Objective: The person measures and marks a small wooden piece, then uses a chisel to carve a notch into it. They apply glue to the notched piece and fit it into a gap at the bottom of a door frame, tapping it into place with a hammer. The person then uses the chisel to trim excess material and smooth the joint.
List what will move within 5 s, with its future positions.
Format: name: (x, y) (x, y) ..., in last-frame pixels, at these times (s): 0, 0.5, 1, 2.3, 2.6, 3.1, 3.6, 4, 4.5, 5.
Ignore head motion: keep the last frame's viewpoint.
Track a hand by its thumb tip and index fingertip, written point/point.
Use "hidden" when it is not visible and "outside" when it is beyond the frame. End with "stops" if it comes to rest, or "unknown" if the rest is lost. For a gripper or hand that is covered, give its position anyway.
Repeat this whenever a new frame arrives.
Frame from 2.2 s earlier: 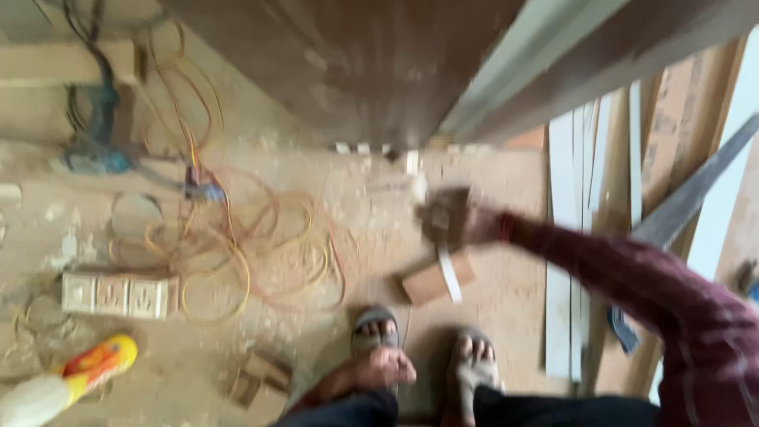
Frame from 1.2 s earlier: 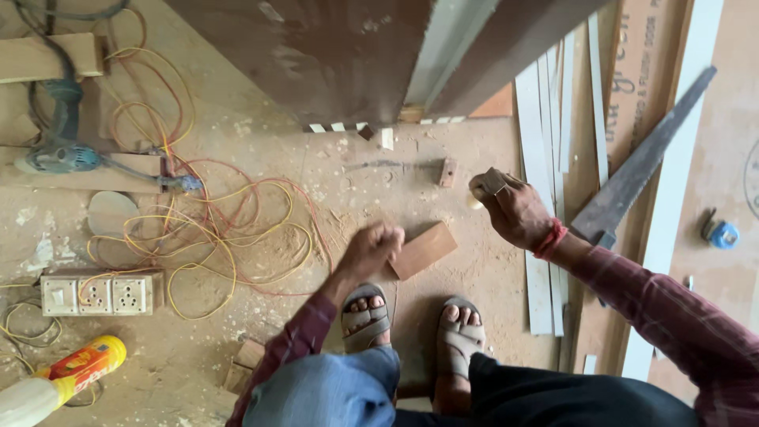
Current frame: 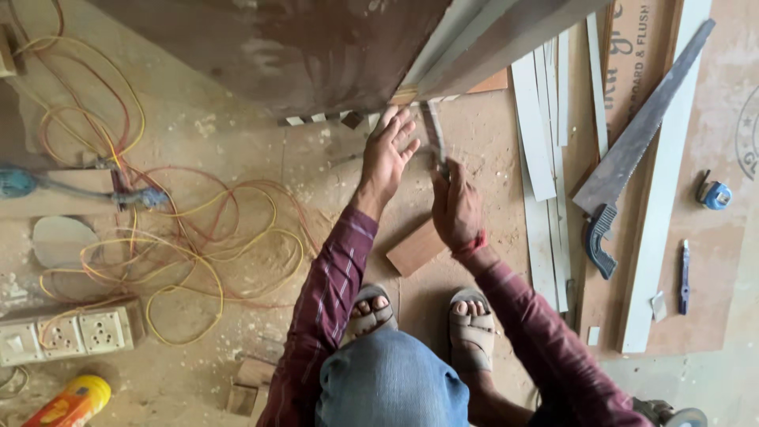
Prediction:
steel chisel with pale handle: (438, 148) (427, 138) (430, 143) (425, 144) (416, 131) (414, 145) (427, 160) (423, 150) (411, 134) (426, 157)
right hand: (437, 176)/(442, 158) (427, 175)/(434, 154) (428, 186)/(438, 158) (422, 183)/(430, 158) (414, 168)/(417, 151) (415, 178)/(420, 162) (418, 181)/(424, 166) (410, 167)/(420, 154) (411, 161)/(416, 157) (417, 177)/(432, 169)

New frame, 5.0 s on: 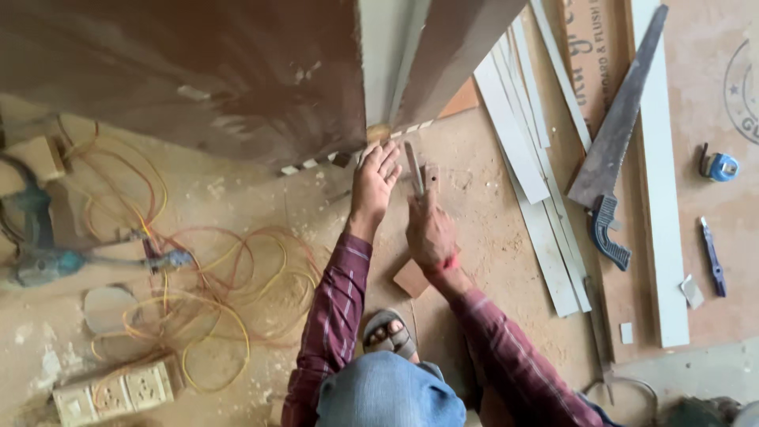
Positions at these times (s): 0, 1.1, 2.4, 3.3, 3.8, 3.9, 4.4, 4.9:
steel chisel with pale handle: (417, 180) (491, 202) (456, 196) hidden hidden hidden hidden (486, 206)
left hand: (371, 144)/(380, 135) (386, 148)/(364, 134) (416, 131)/(392, 84) (389, 81)/(331, 59) (358, 23)/outside (353, 18)/outside unknown
right hand: (412, 200)/(426, 190) (477, 213)/(478, 223) (445, 210)/(450, 214) (444, 152)/(504, 121) (397, 9)/outside (399, 9)/outside (393, 19)/outside unknown

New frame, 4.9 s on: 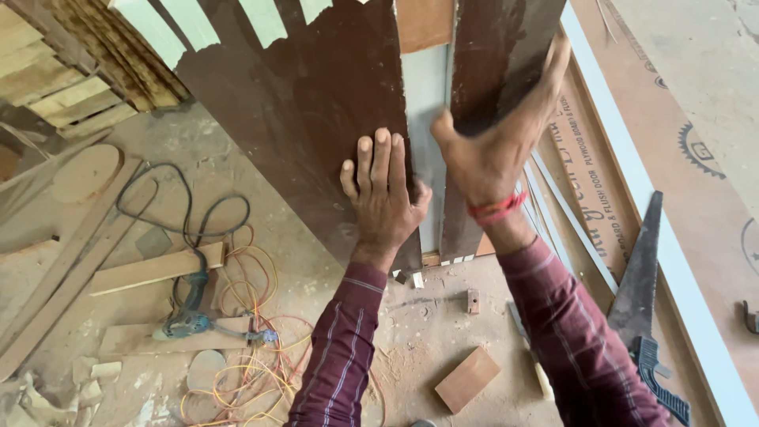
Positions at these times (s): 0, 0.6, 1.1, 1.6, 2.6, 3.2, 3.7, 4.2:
left hand: (413, 170)/(394, 135) (414, 183)/(386, 146) (409, 175)/(399, 138) (427, 229)/(420, 208) (409, 283)/(412, 251) (424, 336)/(425, 324) (459, 418)/(455, 419) outside
right hand: (451, 115)/(570, 57) (439, 196)/(518, 159) (451, 154)/(551, 123) (446, 207)/(522, 177) (451, 218)/(518, 189) (442, 255)/(498, 230) (463, 287)/(480, 264) (406, 285)/(431, 278)

